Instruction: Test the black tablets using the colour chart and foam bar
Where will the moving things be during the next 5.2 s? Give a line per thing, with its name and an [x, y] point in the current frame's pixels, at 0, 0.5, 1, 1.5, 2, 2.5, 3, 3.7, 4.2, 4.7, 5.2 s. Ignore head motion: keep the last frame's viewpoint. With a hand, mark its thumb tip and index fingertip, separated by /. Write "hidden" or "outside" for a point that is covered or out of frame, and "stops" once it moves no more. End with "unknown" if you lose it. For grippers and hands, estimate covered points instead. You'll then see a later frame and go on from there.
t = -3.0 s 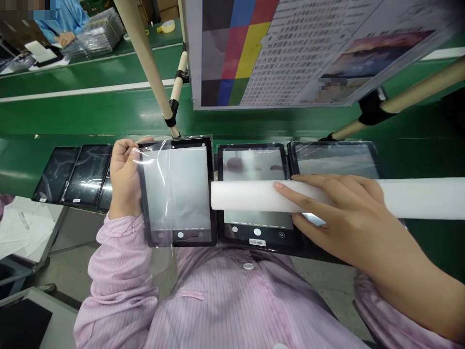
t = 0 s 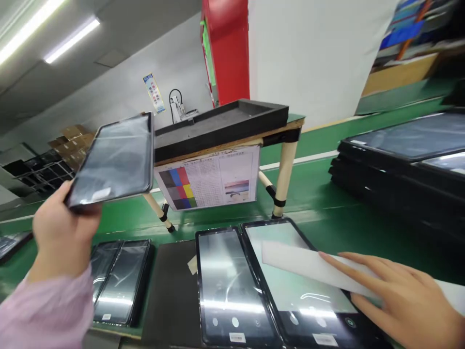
white foam bar: [356, 276] [463, 340] [369, 244] [410, 296] stops
black tablet: [115, 161] hidden hidden hidden hidden hidden hidden [150, 145] stops
black tablet: [229, 283] [229, 283] [229, 283] [226, 278] [224, 275] [225, 276] [222, 284] [193, 266] [205, 252] [207, 246] [204, 250]
black tablet: [299, 281] [299, 281] [299, 281] [299, 281] [287, 272] [291, 275] [290, 276] [303, 278] stops
right hand: [348, 282]/[327, 253] [415, 320]/[384, 281] [359, 263]/[376, 250] [335, 272]/[337, 251] [333, 311]/[336, 260] [343, 321]/[334, 265] [338, 306]/[332, 265] [233, 270]/[226, 247] [231, 257]/[221, 248] [231, 264]/[221, 251] [233, 264]/[224, 262]

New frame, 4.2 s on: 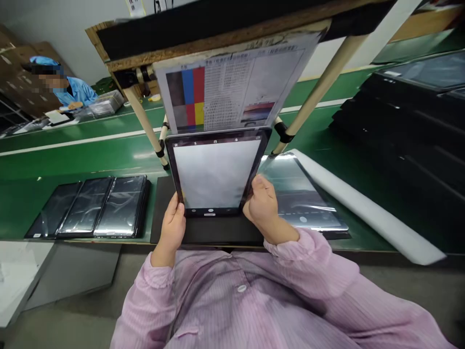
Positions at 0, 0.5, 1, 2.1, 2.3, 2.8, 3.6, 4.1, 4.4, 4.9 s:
black tablet: [216, 174] [220, 169] [217, 171] [220, 206] [211, 206] [168, 220] stops
black tablet: [302, 194] [302, 194] [302, 194] [302, 194] [302, 194] [302, 194] [278, 168] [218, 168] [218, 168] [220, 173]
left hand: [181, 202]/[179, 188] [210, 213]/[176, 193] [211, 213]/[176, 193] [180, 219]/[178, 202] [177, 218]/[176, 203] [177, 199]/[165, 184] [241, 209]/[209, 181] [223, 214]/[173, 190] [224, 213]/[174, 191] [197, 214]/[175, 193]
right hand: [253, 172]/[234, 170] [251, 178]/[233, 173] [253, 178]/[237, 181] [258, 184]/[255, 145] [267, 181]/[271, 137] [330, 187]/[322, 182] [360, 174]/[345, 142] [274, 160]/[239, 167] [276, 162]/[241, 170] [281, 163]/[239, 169]

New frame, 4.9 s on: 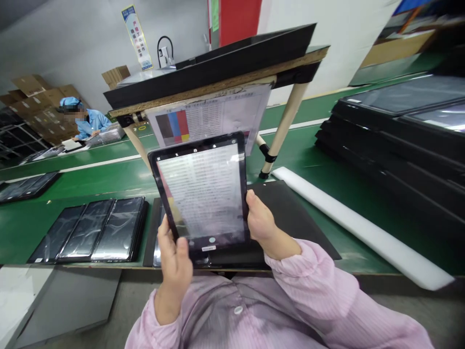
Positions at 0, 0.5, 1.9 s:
black tablet: [203, 196] [222, 218] [244, 219]
left hand: [181, 235]/[164, 215] [181, 228]/[173, 212] [175, 229]/[175, 220]
right hand: [246, 188]/[219, 192] [271, 192]/[258, 150] [265, 216]/[251, 211]

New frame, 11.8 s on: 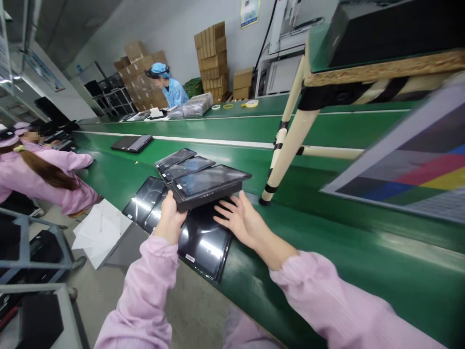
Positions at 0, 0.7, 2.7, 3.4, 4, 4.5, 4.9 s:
black tray of three tablets: [195, 174] [206, 190] [398, 340] stops
left hand: [175, 186]/[181, 185] [171, 170]/[173, 172] outside [282, 348]/[289, 325] [261, 326]/[262, 306] [265, 328]/[266, 304] [259, 339]/[265, 316]
right hand: [240, 191]/[229, 194] [252, 222]/[251, 221] unknown

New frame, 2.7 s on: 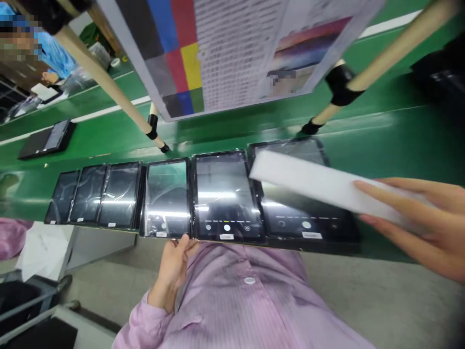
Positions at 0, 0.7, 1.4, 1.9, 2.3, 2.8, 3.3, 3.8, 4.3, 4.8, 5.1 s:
white foam bar: hidden [249, 186] [239, 187] [240, 186] [240, 185] [241, 183] [236, 184] [236, 185] stops
left hand: [190, 233]/[189, 241] [169, 238]/[174, 223] [158, 234]/[160, 223] [161, 234]/[163, 220] [156, 242]/[159, 227] [161, 241]/[166, 228] [165, 238]/[165, 223] [163, 242]/[168, 229] [179, 243]/[180, 228] [166, 246]/[168, 230] [165, 243]/[168, 229]

